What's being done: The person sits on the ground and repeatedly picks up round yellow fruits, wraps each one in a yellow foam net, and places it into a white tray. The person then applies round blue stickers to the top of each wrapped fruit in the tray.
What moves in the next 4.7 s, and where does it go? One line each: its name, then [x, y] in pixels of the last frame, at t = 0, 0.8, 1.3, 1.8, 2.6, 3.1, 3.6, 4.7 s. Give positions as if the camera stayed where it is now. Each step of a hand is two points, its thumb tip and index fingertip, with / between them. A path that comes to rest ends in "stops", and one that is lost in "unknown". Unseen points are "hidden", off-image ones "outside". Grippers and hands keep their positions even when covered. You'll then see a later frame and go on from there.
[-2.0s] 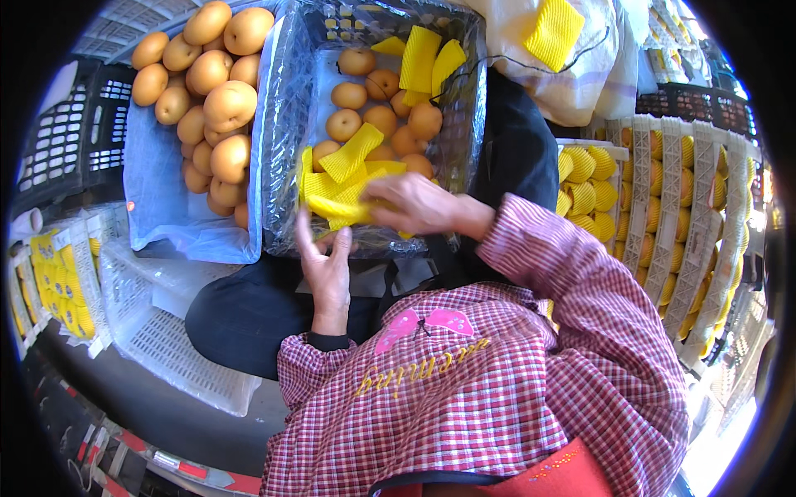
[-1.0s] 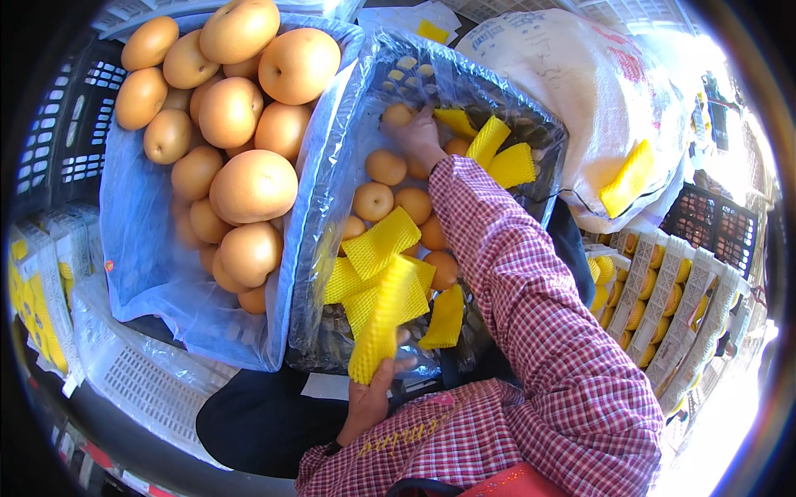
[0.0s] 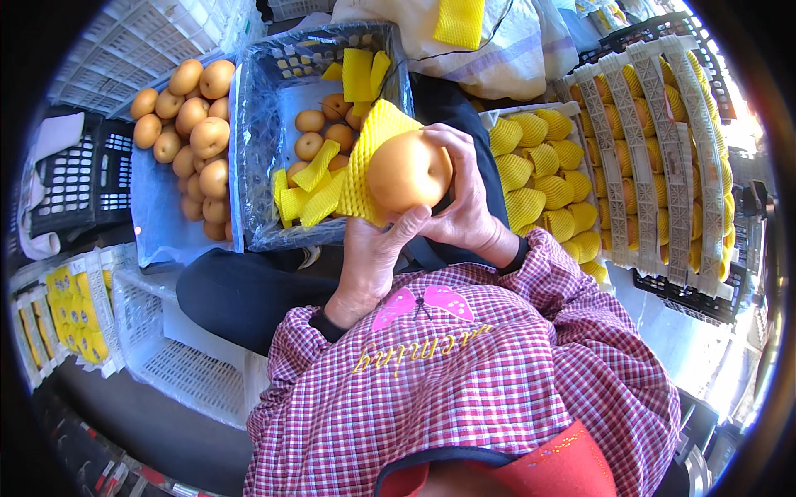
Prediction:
yellow foam net: [368, 155] [413, 137] [373, 133] [312, 155] [338, 165] [393, 163] [351, 165] [389, 197]
round yellow pear: [408, 173] [463, 181] [425, 180] [366, 186] [375, 179] [392, 207] [391, 194] [377, 210]
left hand: [424, 207]/[401, 171] [447, 195]/[413, 149] [424, 208]/[383, 154] [380, 205]/[337, 165] [407, 202]/[352, 165] [378, 229]/[369, 182] [414, 221]/[363, 178] [404, 222]/[340, 187]
right hand: [396, 218]/[431, 131] [416, 228]/[469, 143] [397, 226]/[434, 139] [362, 237]/[372, 146] [392, 207]/[379, 146] [441, 155]/[409, 152] [407, 183]/[396, 163] [400, 242]/[407, 210]

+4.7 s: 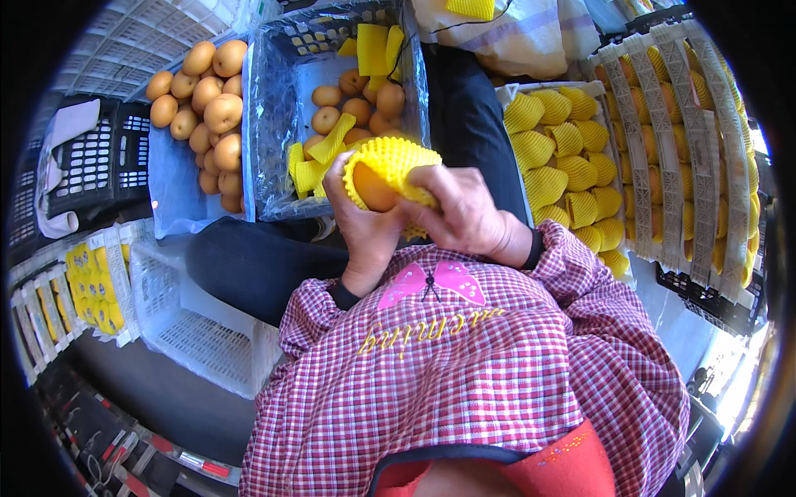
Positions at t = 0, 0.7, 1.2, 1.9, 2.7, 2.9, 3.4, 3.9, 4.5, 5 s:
yellow foam net: [396, 168] [470, 165] [606, 267] [615, 284] [603, 289] [604, 288] [598, 284] [602, 289] [608, 288] [603, 284]
round yellow pear: [379, 180] [470, 165] [606, 267] [615, 284] [603, 289] [604, 288] [598, 284] [602, 289] [608, 288] [603, 284]
left hand: [413, 195]/[348, 160] [455, 166]/[434, 134] [504, 226]/[519, 212] [532, 220]/[537, 215] [533, 221]/[537, 219] [537, 221]/[541, 219] [533, 222]/[538, 221] [540, 221]/[542, 220] stops
right hand: [406, 213]/[412, 180] [509, 145]/[471, 124] [617, 271]/[614, 261] [604, 277]/[624, 288] [606, 283]/[604, 302] [604, 282]/[601, 300] [613, 253]/[621, 267] [603, 282]/[612, 288] [611, 289]/[620, 298] [603, 286]/[605, 296]

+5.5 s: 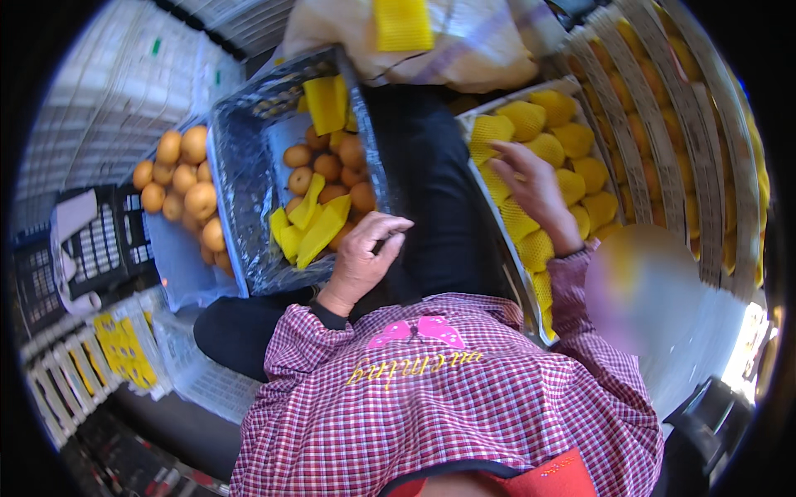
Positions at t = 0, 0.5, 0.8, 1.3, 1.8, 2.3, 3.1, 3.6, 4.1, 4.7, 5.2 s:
yellow foam net: [341, 99] [341, 88] [278, 226] [269, 250] [288, 246] [257, 227] [269, 237] [269, 241] [396, 274] [405, 263] [570, 315]
round yellow pear: [301, 180] [301, 180] [301, 180] [301, 180] [301, 180] [311, 174] [289, 236] [294, 251] [365, 304] [399, 267] [569, 314]
left hand: [400, 238]/[406, 227] [328, 255]/[323, 244] [317, 241]/[302, 224] [303, 251]/[298, 241] [305, 267]/[326, 256] [263, 261]/[280, 246] [319, 255]/[298, 232] [300, 269]/[299, 237] [328, 321]/[364, 268] [435, 284]/[377, 229] [440, 311]/[461, 283]
right hand: [494, 170]/[495, 152] [353, 96]/[353, 94] [332, 227]/[325, 214] [298, 244]/[309, 241] [316, 192]/[315, 186] [317, 186]/[307, 183] [283, 257]/[300, 210] [306, 235]/[318, 204] [424, 242]/[395, 235] [457, 287]/[464, 254] [578, 315]/[577, 305]

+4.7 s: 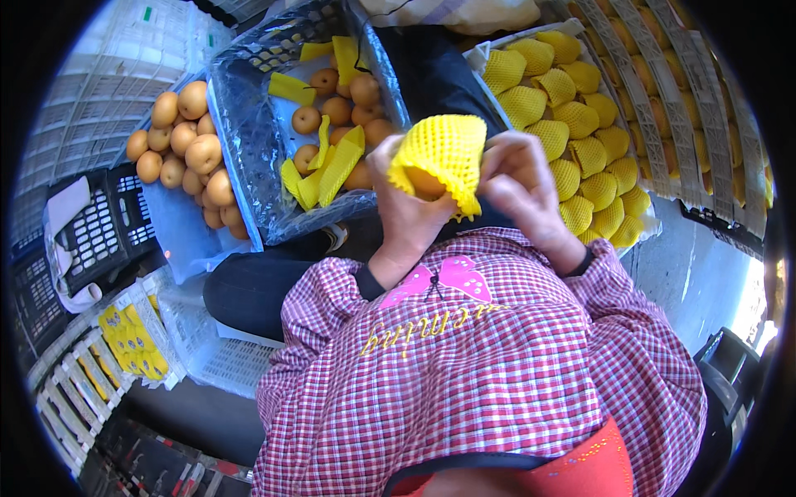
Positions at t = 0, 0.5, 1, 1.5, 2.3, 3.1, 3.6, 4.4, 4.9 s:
yellow foam net: [440, 159] [605, 242] [607, 242] [627, 222] [640, 209] stops
round yellow pear: [433, 168] [601, 241] [605, 242] [626, 222] [640, 209] stops
left hand: [470, 185]/[405, 136] [472, 232]/[489, 200] [485, 219]/[495, 198] [530, 203]/[537, 185] [527, 192]/[537, 177] [498, 194]/[508, 184] [509, 193]/[523, 177] [230, 258]/[212, 242] [196, 229]/[183, 217]
right hand: [497, 176]/[496, 147] [602, 234]/[597, 229] [598, 234]/[611, 248] [621, 219]/[620, 229] [587, 221]/[605, 210] [601, 202]/[618, 175] [593, 149]/[607, 132] outside [60, 295]/[48, 306]

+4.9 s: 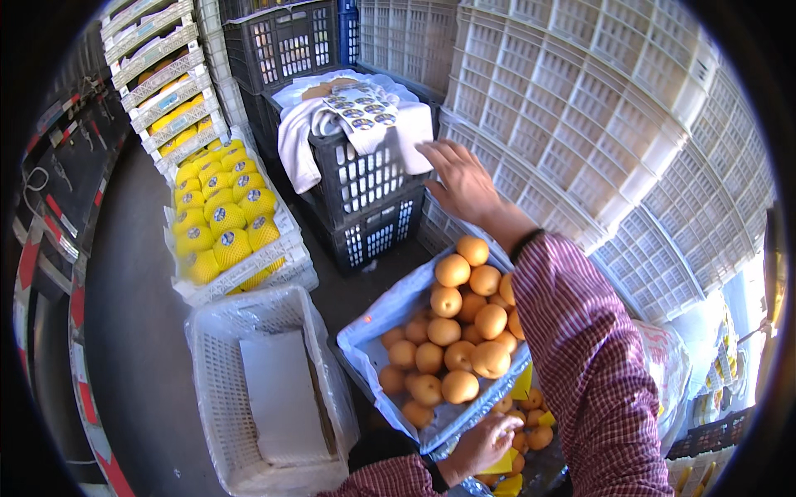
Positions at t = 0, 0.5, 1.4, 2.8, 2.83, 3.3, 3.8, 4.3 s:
white sheet of blue stickers: [361, 107] [353, 108] [421, 323] outside outside outside outside [599, 495]
round blue sticker: hidden hidden hidden hidden hidden outside [589, 487] [594, 488]
left hand: [515, 435]/[522, 422] [493, 416]/[498, 400] [439, 393]/[453, 364] outside outside outside outside outside
right hand: [433, 182]/[424, 146] [387, 135]/[373, 116] [482, 365]/[471, 355] outside outside outside [585, 486]/[588, 484] outside

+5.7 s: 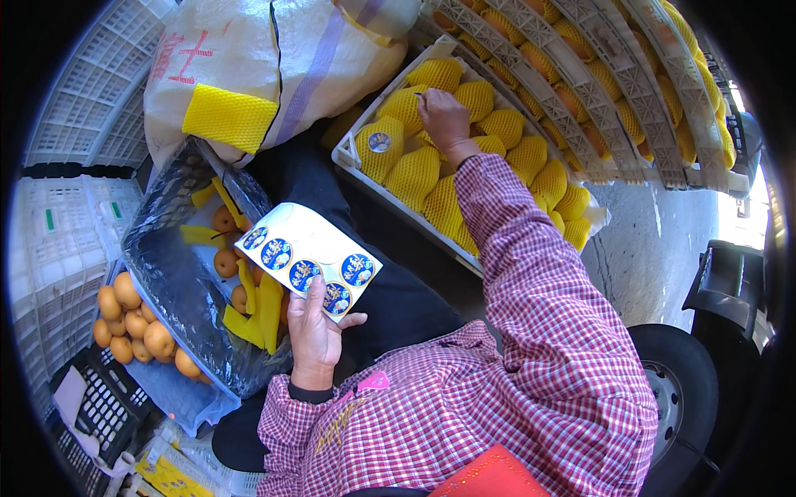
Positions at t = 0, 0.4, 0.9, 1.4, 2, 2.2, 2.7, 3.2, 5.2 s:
white sheet of blue stickers: [311, 257] [302, 239] [274, 251] [306, 244] [390, 253] [382, 228] [352, 301] [360, 318] [361, 292]
round blue sticker: [357, 268] [344, 249] [344, 297] [375, 214] [447, 74] [447, 77] [449, 90] stops
round blue sticker: [333, 298] [330, 277] [328, 293] [322, 288] [367, 287] [356, 278] [320, 250] [314, 271] [428, 188]
left hand: [314, 278]/[315, 261] [339, 275]/[332, 255] [343, 290]/[344, 273] [336, 283]/[327, 264] [374, 300]/[366, 285] [364, 291]/[352, 282] [332, 296]/[316, 260] [340, 292]/[322, 267] [370, 276]/[358, 257]
right hand: [416, 103]/[425, 102] [364, 233]/[356, 215] [358, 286]/[348, 273] [392, 193]/[388, 192] [437, 86]/[442, 76] [415, 94]/[418, 73] [359, 273]/[351, 265] [348, 287]/[334, 270] [383, 268]/[373, 256]

